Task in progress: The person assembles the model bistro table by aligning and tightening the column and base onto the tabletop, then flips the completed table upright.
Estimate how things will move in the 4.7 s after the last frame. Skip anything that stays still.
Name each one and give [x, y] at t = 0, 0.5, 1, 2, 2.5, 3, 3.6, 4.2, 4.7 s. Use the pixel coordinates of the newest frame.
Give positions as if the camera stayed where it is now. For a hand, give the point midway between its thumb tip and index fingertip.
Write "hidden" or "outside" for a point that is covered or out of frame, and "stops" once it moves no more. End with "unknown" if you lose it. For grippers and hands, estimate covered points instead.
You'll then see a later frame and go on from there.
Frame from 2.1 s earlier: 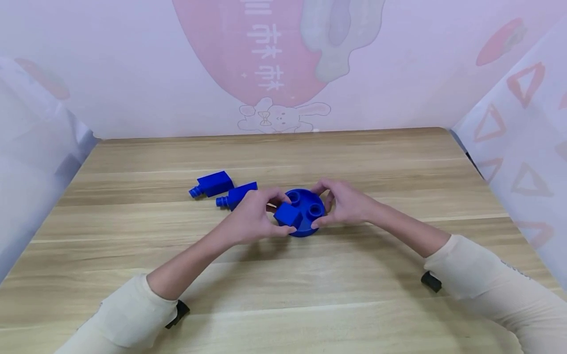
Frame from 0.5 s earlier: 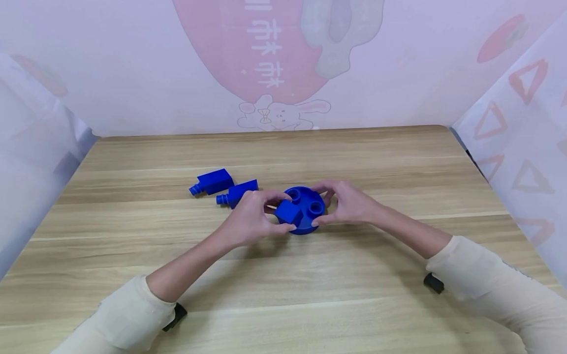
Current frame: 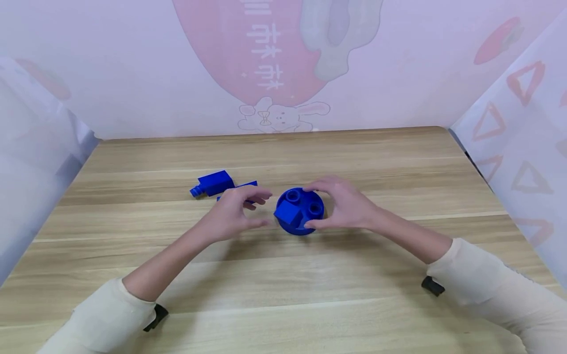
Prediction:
blue threaded table leg: [289, 215] [288, 215] [288, 214] [310, 206] [314, 204] [318, 202] [321, 197] [324, 194] [324, 193]
blue threaded table leg: [243, 188] [243, 188] [243, 188] [245, 193] [245, 192] [244, 193] [253, 190] [275, 192] [292, 197]
left hand: [261, 208] [261, 210] [272, 206] [241, 192] [242, 192] [240, 190] [248, 185] [268, 186] [283, 192]
right hand: [295, 208] [285, 213] [283, 217] [299, 208] [300, 207] [302, 204] [305, 197] [311, 192] [312, 190]

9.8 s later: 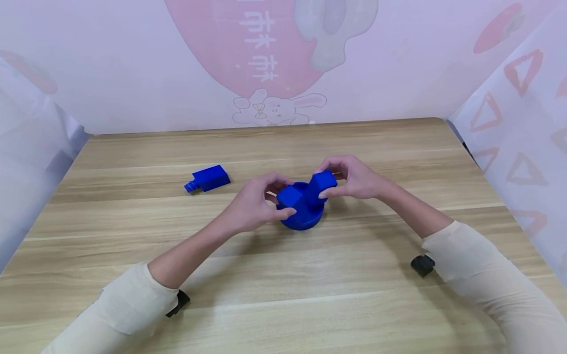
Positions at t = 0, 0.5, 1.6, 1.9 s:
blue threaded table leg: [291, 203] [298, 202] [304, 213] [301, 211]
left hand: [284, 197] [292, 197] [299, 215] [295, 210]

